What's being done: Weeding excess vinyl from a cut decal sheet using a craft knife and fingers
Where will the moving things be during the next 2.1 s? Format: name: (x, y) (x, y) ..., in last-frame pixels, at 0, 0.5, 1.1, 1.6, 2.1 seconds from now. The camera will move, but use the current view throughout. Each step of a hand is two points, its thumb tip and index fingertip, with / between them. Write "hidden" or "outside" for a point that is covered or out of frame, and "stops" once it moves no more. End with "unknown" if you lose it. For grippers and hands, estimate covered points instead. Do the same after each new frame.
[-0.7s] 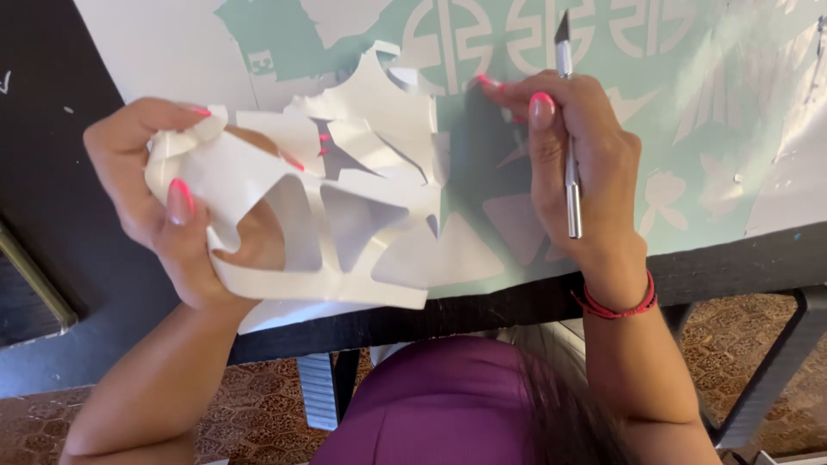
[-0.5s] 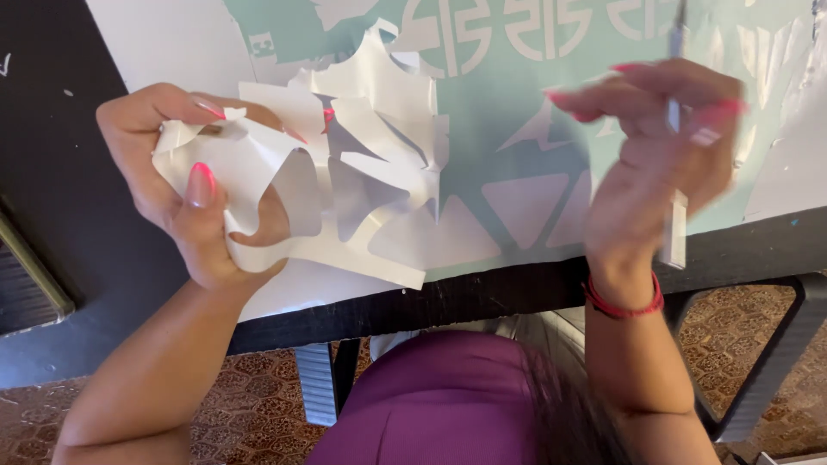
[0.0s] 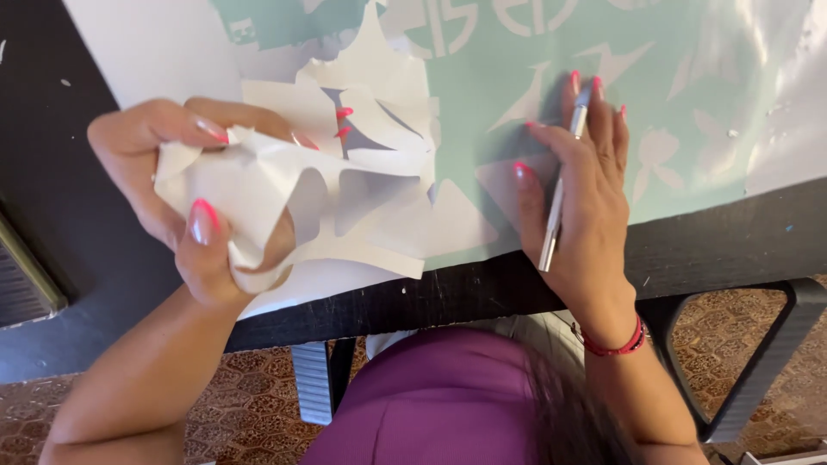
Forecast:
crumpled white excess vinyl: (304, 174) (436, 177) (377, 173) (397, 154) (416, 147)
silver craft knife: (565, 174) (571, 186) (551, 189) (545, 187) (548, 171)
left hand: (216, 198)/(207, 132) (424, 194)/(453, 106) (326, 180)/(312, 113) (356, 134)/(362, 75) (390, 140)/(398, 87)
right hand: (526, 165)/(532, 131) (533, 174)/(541, 142) (529, 165)/(500, 148) (523, 156)/(492, 149) (525, 149)/(511, 131)

